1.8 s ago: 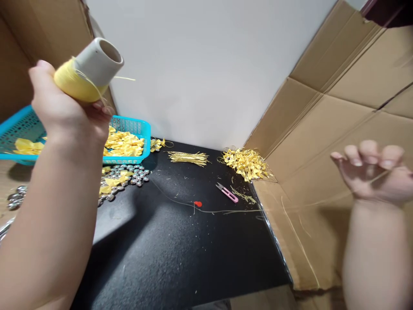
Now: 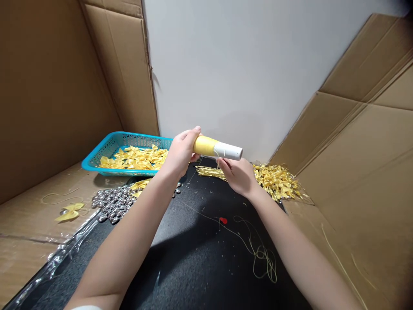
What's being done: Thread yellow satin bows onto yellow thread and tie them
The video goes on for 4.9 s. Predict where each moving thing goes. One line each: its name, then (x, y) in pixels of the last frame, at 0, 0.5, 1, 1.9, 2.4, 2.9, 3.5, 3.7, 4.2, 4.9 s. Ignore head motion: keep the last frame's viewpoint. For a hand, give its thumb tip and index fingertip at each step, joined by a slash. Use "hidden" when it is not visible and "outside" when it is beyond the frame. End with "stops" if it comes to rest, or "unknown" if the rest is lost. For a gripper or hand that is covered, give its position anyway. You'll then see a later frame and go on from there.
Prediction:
yellow thread cone spool: (215, 148) (214, 147) (230, 159) (321, 199) stops
pink thread snips: (218, 160) (217, 160) (286, 171) (342, 186) (298, 221) (301, 223) (305, 226) stops
length of yellow thread: (261, 255) (261, 255) (261, 255) (261, 255) (261, 255) (261, 255) (228, 228) (230, 234) (222, 272) hidden
left hand: (201, 127)/(201, 139) (199, 125)/(199, 137) (218, 143)/(217, 153) (245, 173)/(242, 176) (238, 160)/(236, 163) (209, 193)/(208, 190) (209, 220)/(207, 223) (207, 228)/(203, 232) (215, 265)/(207, 273) unknown
right hand: (219, 159)/(220, 168) (218, 161)/(220, 171) (247, 171)/(269, 174) (327, 188)/(337, 190) (303, 222)/(305, 222) unknown

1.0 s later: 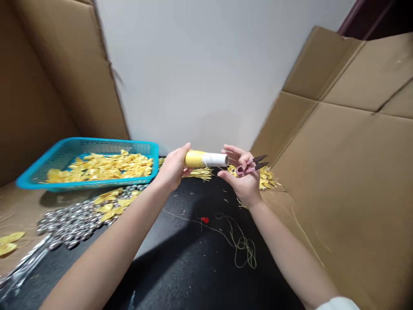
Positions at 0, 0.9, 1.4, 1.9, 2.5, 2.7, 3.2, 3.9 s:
yellow thread cone spool: (205, 159) (290, 186) stops
pink thread snips: (252, 166) (304, 173) (273, 209) (276, 210) (279, 213) stops
length of yellow thread: (242, 245) (242, 245) (242, 245) (242, 245) (210, 228) (212, 233) (202, 274) hidden
left hand: (192, 144)/(192, 154) (221, 171)/(219, 175) (212, 160)/(211, 162) (186, 196)/(185, 193) (190, 223)/(188, 226) (188, 232)/(184, 237) (194, 269)/(187, 279) (327, 221)/(293, 206)
right hand: (220, 169)/(241, 170) (294, 176)/(301, 177) (277, 209)/(279, 209) unknown

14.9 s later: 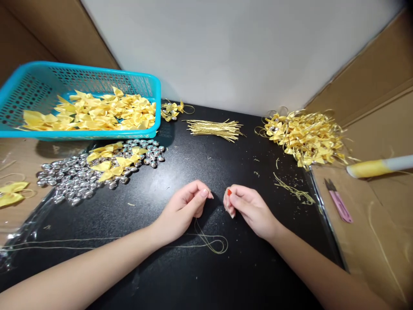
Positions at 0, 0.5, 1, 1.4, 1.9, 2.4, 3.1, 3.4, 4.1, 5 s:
red needle threader: (229, 193) (219, 201) (219, 202) (219, 203) (218, 202) (219, 201) (219, 203) (221, 198) stops
length of yellow thread: (209, 244) (209, 242) (209, 241) (209, 241) (209, 241) (209, 241) (208, 234) stops
left hand: (208, 190)/(209, 200) (210, 194)/(212, 204) (210, 196)/(213, 204) (209, 196)/(212, 204) (210, 197)/(214, 204) (213, 200)/(216, 202) (212, 200)/(214, 206) (210, 202)/(215, 207) (207, 200)/(203, 190) (218, 212)/(220, 215)
right hand: (226, 195)/(229, 208) (218, 203)/(223, 220) (219, 203)/(223, 221) (217, 204)/(222, 222) (216, 204)/(222, 221) (216, 204)/(226, 217) (214, 206)/(228, 218) (219, 199)/(230, 212) (223, 199)/(231, 211) (220, 201)/(225, 213)

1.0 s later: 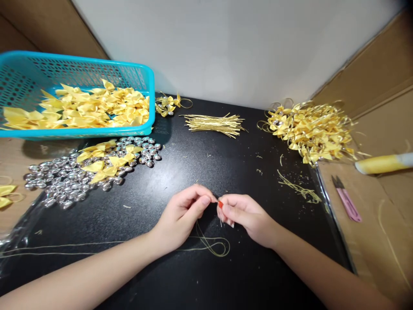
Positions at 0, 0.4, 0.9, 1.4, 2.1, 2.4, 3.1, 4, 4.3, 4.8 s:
length of yellow thread: (210, 246) (210, 246) (210, 246) (210, 246) (209, 239) stops
sewing needle: (220, 220) (218, 218) (216, 216) (215, 211) (218, 209) (219, 208) hidden hidden (215, 198) (210, 196)
left hand: (210, 197)/(213, 206) (209, 198)/(213, 206) (210, 198)/(214, 205) (214, 202)/(216, 203) (212, 201)/(215, 207) (211, 204)/(216, 209) (207, 202)/(203, 192) (219, 214)/(221, 217) (218, 211)/(218, 212) (209, 204)/(208, 208)
right hand: (220, 206)/(224, 223) (218, 207)/(223, 224) (217, 207)/(224, 223) (217, 206)/(228, 219) (214, 208)/(229, 220) (220, 201)/(232, 213) (224, 201)/(233, 213) (221, 203)/(226, 215) stops

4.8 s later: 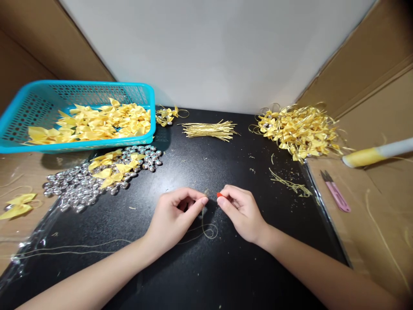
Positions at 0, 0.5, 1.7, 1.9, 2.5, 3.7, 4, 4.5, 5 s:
length of yellow thread: (207, 230) (206, 231) (208, 231) (208, 231) (208, 231) (208, 231) (208, 231) (208, 231) (205, 188)
sewing needle: (207, 195) hidden hidden hidden hidden (206, 192) (206, 193) (206, 194) (202, 186)
left hand: (206, 201)/(205, 206) (201, 197)/(202, 203) (204, 193)/(199, 205) (206, 194)/(200, 206) (206, 193)/(199, 206) (206, 196)/(198, 210) (206, 198)/(197, 211) (206, 195)/(198, 210) (198, 189)/(192, 202)
right hand: (218, 198)/(223, 210) (217, 201)/(225, 213) (216, 201)/(228, 215) (216, 201)/(228, 215) (215, 203)/(229, 215) (217, 204)/(230, 216) (216, 205)/(230, 216) (217, 206)/(230, 216) (221, 206)/(234, 217)

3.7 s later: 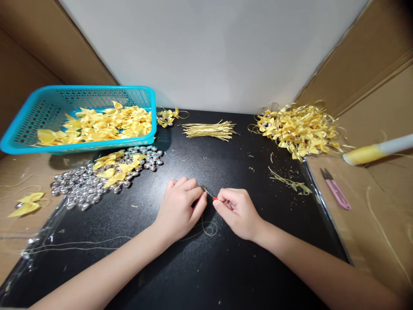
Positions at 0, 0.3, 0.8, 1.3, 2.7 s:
red needle threader: (215, 199) (215, 200) (215, 201) (218, 199) (231, 219)
length of yellow thread: (208, 228) (208, 228) (208, 228) (205, 187) (178, 195)
left hand: (206, 194)/(197, 208) (206, 196)/(197, 209) (205, 193)/(198, 208) (198, 188)/(192, 201) (95, 145)/(108, 158)
right hand: (216, 202)/(229, 213) (215, 203)/(229, 214) (216, 204)/(229, 214) (220, 204)/(233, 215) (230, 220)/(243, 225)

